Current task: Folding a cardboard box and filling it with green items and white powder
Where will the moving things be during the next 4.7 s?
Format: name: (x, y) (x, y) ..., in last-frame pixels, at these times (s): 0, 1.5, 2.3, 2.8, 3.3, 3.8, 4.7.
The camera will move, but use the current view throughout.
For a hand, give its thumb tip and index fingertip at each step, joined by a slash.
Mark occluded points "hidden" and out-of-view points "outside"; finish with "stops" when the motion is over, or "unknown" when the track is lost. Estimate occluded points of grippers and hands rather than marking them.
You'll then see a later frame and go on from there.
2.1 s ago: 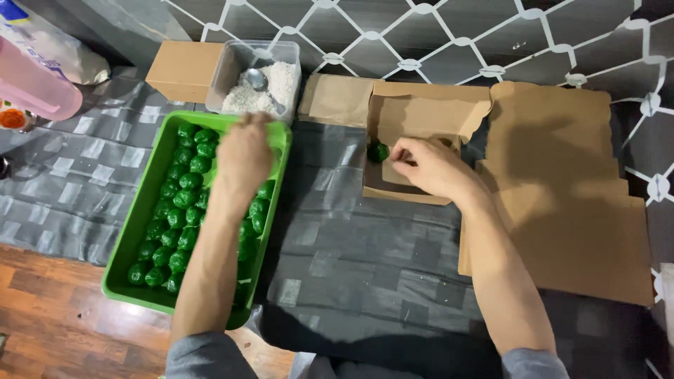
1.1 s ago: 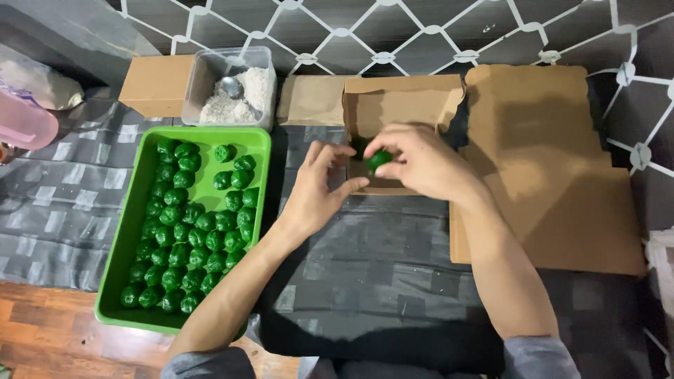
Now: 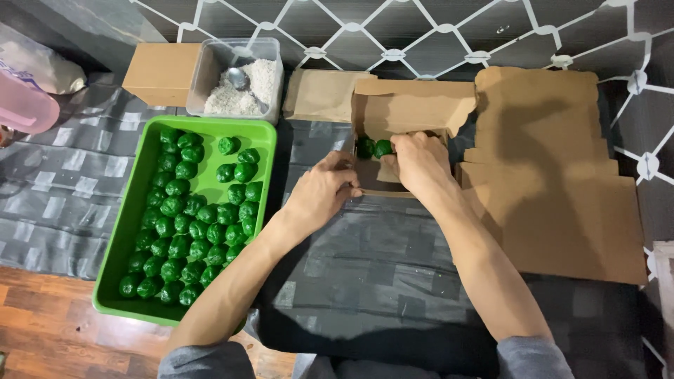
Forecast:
green ball: (229, 145) (397, 141) (399, 152) (402, 153) stops
green ball: (249, 157) (249, 157) (249, 157) (249, 157) (248, 149) (398, 156) (424, 150)
left hand: (359, 190)/(357, 189) (359, 166)/(357, 147) (357, 174)/(362, 163) (243, 147)/(241, 144) (259, 161)/(251, 144) (400, 168)/(399, 149) (406, 156)/(404, 148)
right hand: (388, 157)/(399, 148) (399, 152)/(392, 133) (416, 155)/(403, 146) (409, 165)/(401, 139) (406, 160)/(410, 147) (423, 156)/(405, 138) (447, 178)/(443, 139)

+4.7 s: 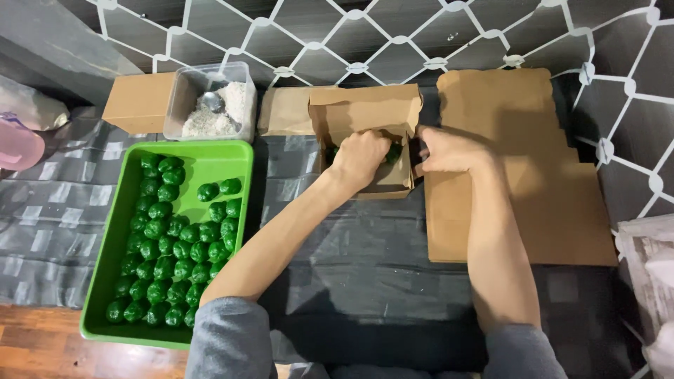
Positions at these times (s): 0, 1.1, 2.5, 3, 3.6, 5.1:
green ball: (151, 161) (151, 161) (143, 156) (141, 141) hidden (343, 174)
green ball: (170, 164) hidden (160, 158) (166, 143) (209, 149) (216, 166)
left hand: (379, 161)/(376, 153) (218, 165)/(207, 156) (169, 158)/(152, 152) (151, 143)/(148, 132) (223, 154)/(214, 132) (337, 131)/(325, 137)
right hand: (415, 178)/(410, 141) (396, 156)/(403, 125) (463, 152)/(461, 91) (458, 160)/(450, 95) (423, 180)/(405, 126) (343, 187)/(349, 177)

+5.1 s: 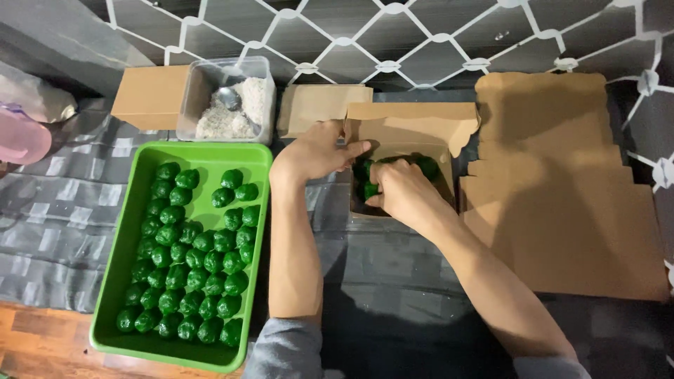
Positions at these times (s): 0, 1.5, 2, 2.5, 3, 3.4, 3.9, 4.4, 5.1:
green ball: (233, 179) hidden hidden (318, 177) (387, 184) (382, 190) (380, 191) stops
green ball: (222, 197) (222, 197) (222, 197) (222, 197) (222, 197) (222, 197) (222, 197) (251, 195) (319, 191)
left hand: (367, 144)/(351, 147) (222, 120)/(233, 135) (242, 180)/(230, 175) (328, 195)/(315, 163) (354, 218)/(354, 192) (351, 216)/(350, 193) (332, 206)/(335, 188) (211, 209)/(215, 188) (324, 203)/(313, 179)
right hand: (369, 203)/(376, 191) (452, 212)/(435, 171) (476, 220)/(458, 161) (396, 219)/(369, 179) (392, 187)/(381, 174) (390, 192)/(381, 181) (386, 196)/(387, 183) (413, 209)/(421, 224) (380, 201)/(360, 177)

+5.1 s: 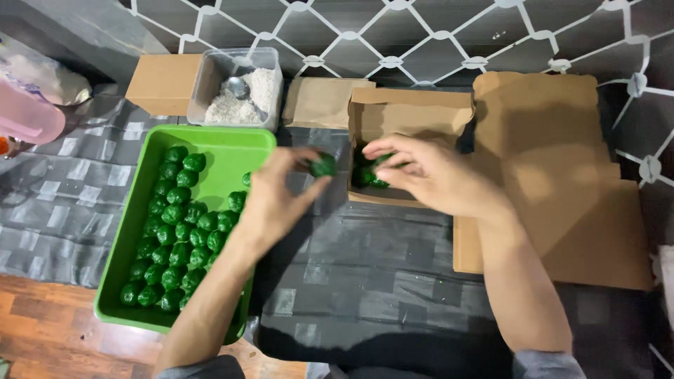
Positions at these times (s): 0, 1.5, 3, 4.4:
green ball: (322, 165) (398, 175) hidden (400, 177)
green ball: (195, 162) (195, 162) (392, 176) hidden
left hand: (326, 180)/(317, 157) (348, 191)/(349, 177) (381, 185)/(379, 153) (379, 193)/(372, 190)
right hand: (378, 177)/(360, 155) (408, 179)/(408, 164) (388, 196)/(373, 167) (431, 175)/(427, 173)

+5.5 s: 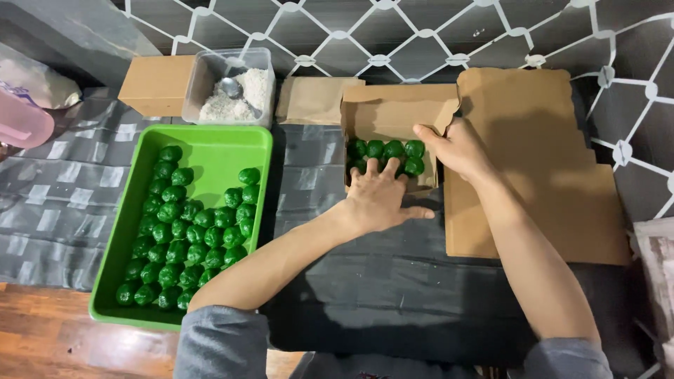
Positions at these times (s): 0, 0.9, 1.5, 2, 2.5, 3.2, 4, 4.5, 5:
metal spoon: (236, 93) (236, 93) (236, 93) (232, 83) (223, 96) (226, 96) (213, 110) (206, 116) (209, 115)
left hand: (431, 215)/(400, 187) (425, 212)/(402, 175) (222, 95)/(222, 99) (255, 112)/(236, 101) (201, 102)/(199, 97) (212, 107)/(209, 113) (201, 119)/(201, 129) (191, 126)/(194, 140) (194, 127)/(197, 137)
right hand: (416, 126)/(419, 115) (398, 122)/(411, 137) (406, 133)/(415, 138) (405, 127)/(421, 136) (407, 126)/(412, 128) (409, 133)/(413, 139) (402, 123)/(412, 132) (402, 124)/(409, 131) (417, 113)/(421, 136)

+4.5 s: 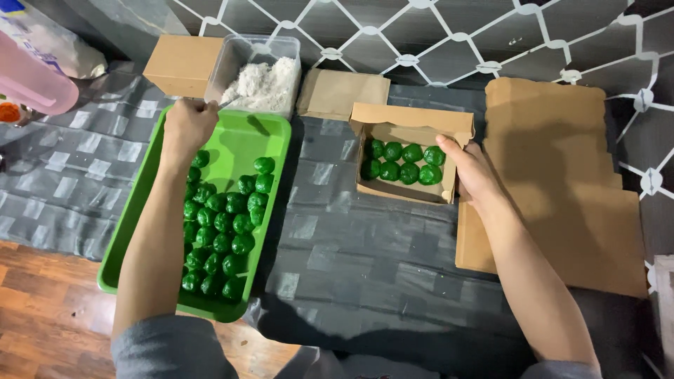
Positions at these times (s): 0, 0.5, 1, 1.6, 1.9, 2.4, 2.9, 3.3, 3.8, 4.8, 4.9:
open cardboard box: (409, 154) (412, 148) (415, 143) stops
metal spoon: (229, 101) (232, 100) (231, 99) (227, 100) (260, 106) (333, 139) (376, 165) (394, 175) (405, 183) stops
left hand: (212, 109)/(214, 123) (215, 110)/(217, 120) (215, 111)/(216, 125) (221, 113)/(226, 127) (237, 116)/(240, 137) (295, 147)/(289, 164) (342, 165)/(328, 175) (363, 174)/(349, 180) (374, 181)/(364, 186) (369, 186)/(367, 192) (370, 187)/(367, 196)
right hand: (426, 130)/(431, 137) (442, 119)/(443, 144) (450, 112)/(443, 143) (451, 108)/(445, 138) (452, 109)/(448, 138) (444, 104)/(443, 129) (449, 105)/(447, 136) (454, 111)/(450, 140) (456, 121)/(449, 149) (455, 112)/(457, 145) (453, 112)/(456, 144)

